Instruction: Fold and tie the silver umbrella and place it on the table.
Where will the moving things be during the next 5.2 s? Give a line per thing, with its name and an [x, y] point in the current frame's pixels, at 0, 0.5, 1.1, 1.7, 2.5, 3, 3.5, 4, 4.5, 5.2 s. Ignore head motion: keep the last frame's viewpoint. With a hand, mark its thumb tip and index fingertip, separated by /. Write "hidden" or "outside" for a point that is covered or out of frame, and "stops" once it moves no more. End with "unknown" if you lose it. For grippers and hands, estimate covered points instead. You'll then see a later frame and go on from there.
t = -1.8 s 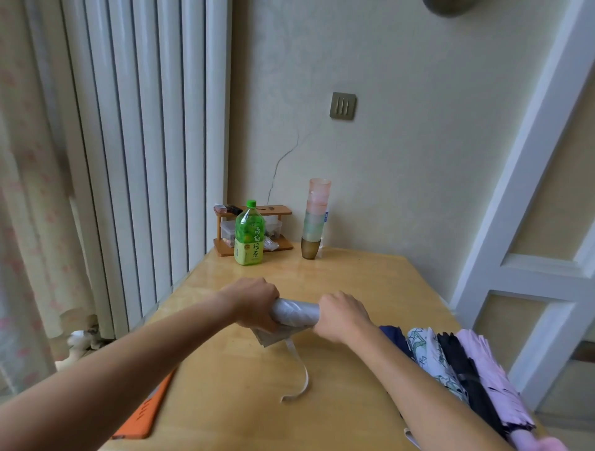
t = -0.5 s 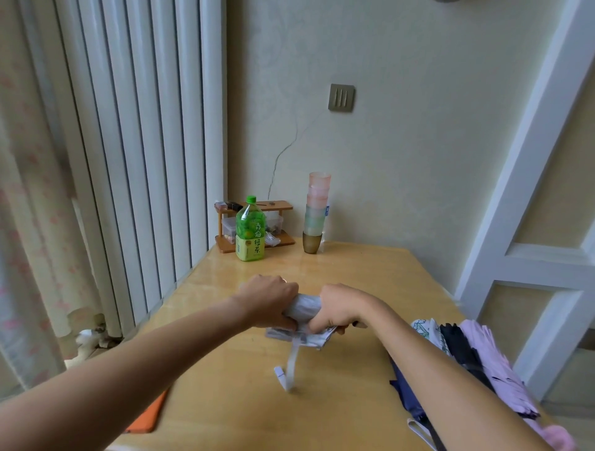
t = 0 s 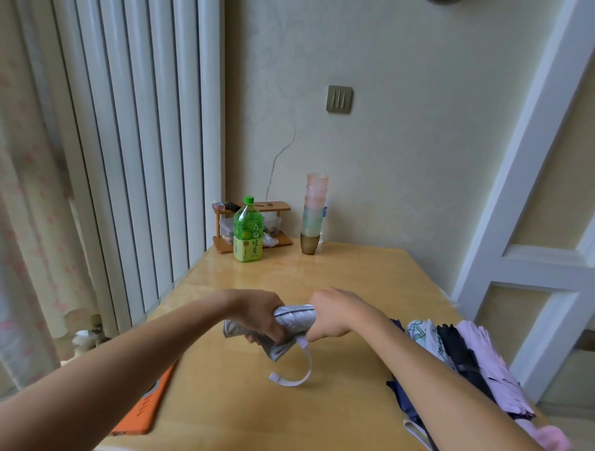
silver folding umbrella: [291, 320] [294, 314] [300, 316] [284, 297] [296, 294] [304, 300] [294, 292] [302, 300] [299, 293] [300, 293]
left hand: [284, 340]/[280, 334] [276, 333]/[277, 326] [278, 319]/[280, 308] [287, 319]/[280, 317] [305, 311]/[299, 312] [312, 312]/[315, 322] [301, 300]/[294, 310] [308, 304]/[306, 314] [302, 305]/[292, 305] [303, 293]/[314, 303]
right hand: [308, 338]/[324, 322] [309, 326]/[318, 314] [321, 333]/[327, 328] [304, 280]/[302, 290] [300, 286]/[293, 300] [301, 291]/[298, 307] [301, 283]/[300, 295] [303, 287]/[307, 299] [303, 286]/[304, 299] [307, 283]/[318, 303]

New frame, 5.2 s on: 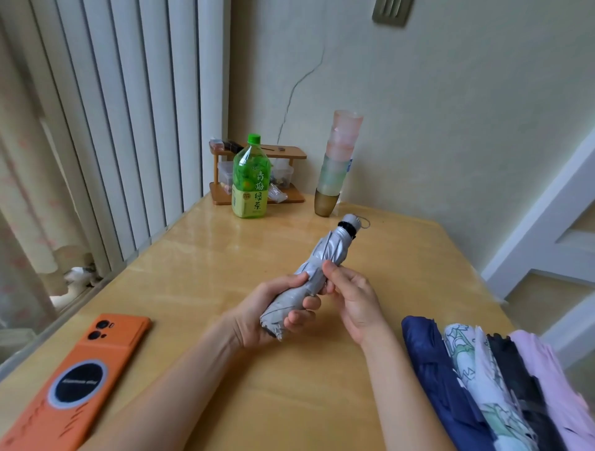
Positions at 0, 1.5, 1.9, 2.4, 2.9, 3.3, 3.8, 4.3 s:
silver folding umbrella: [311, 276] [307, 284] [304, 283] [304, 288] [334, 304] [341, 299] [318, 269] [295, 310]
left hand: [314, 278]/[329, 293] [315, 286]/[314, 298] [313, 282]/[317, 297] [313, 271]/[321, 303] [342, 339]/[337, 328] [339, 311]/[332, 320] [275, 255]/[271, 255] [273, 252]/[269, 264]
right hand: [322, 262]/[333, 291] [309, 268]/[325, 298] [311, 267]/[320, 296] [312, 273]/[330, 261] [335, 269]/[335, 258] [357, 254]/[359, 272] [336, 256]/[340, 255] [285, 289]/[271, 294]

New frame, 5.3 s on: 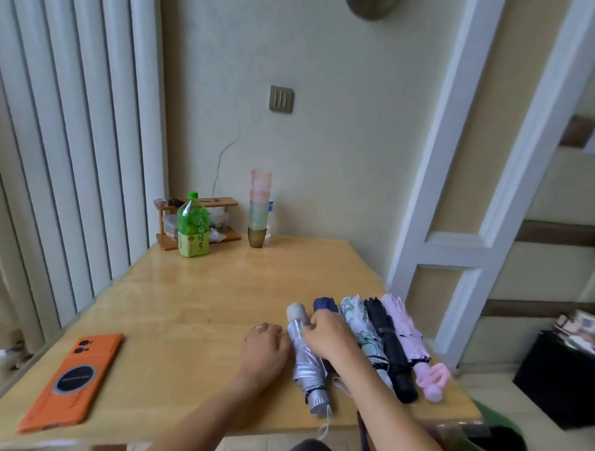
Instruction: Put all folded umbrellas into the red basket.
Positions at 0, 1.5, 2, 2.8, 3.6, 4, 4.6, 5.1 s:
silver folding umbrella: [306, 356] [315, 331] [321, 343] [328, 323] [349, 344] [384, 343] [524, 444] outside
navy blue folding umbrella: [332, 344] [342, 347] [345, 352] [350, 329] [366, 336] [406, 340] outside outside
white and green patterned umbrella: [367, 342] [364, 347] [365, 351] [372, 353] [385, 385] [422, 401] hidden hidden
black folding umbrella: [390, 347] [387, 350] [389, 353] [389, 362] hidden hidden hidden hidden
pink folding umbrella: [410, 342] [403, 341] [406, 349] [396, 334] [391, 335] [437, 340] outside outside
left hand: [284, 333]/[281, 345] [360, 332]/[299, 318] [358, 334]/[324, 333] [352, 316]/[339, 310] [378, 315]/[375, 323] [422, 317]/[421, 323] [587, 433]/[562, 428] outside/[465, 447]
right hand: [309, 325]/[313, 335] [374, 322]/[406, 322] [376, 327]/[398, 330] [381, 294]/[377, 317] unknown

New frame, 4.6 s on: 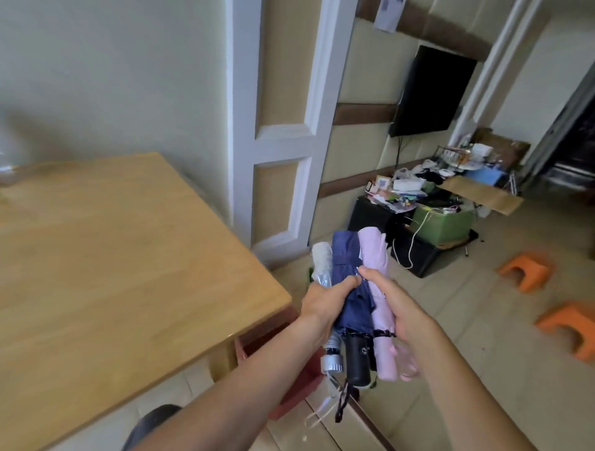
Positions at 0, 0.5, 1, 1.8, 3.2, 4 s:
silver folding umbrella: [326, 305] [289, 338] [271, 368] [274, 374] [261, 370] [259, 369]
navy blue folding umbrella: [352, 304] [303, 335] [282, 362] [282, 364] [271, 364] [271, 364]
pink folding umbrella: [379, 300] [321, 330] [296, 357] [296, 360] [282, 366] [284, 360]
left hand: [362, 279]/[350, 280] [308, 317]/[303, 314] [288, 346]/[281, 354] [287, 354]/[289, 363] [278, 375]/[261, 360] [276, 377]/[260, 361]
right hand: [355, 268]/[359, 278] [304, 309]/[313, 318] [281, 340]/[281, 355] [282, 352]/[287, 358] [280, 374]/[292, 379] [287, 373]/[301, 357]

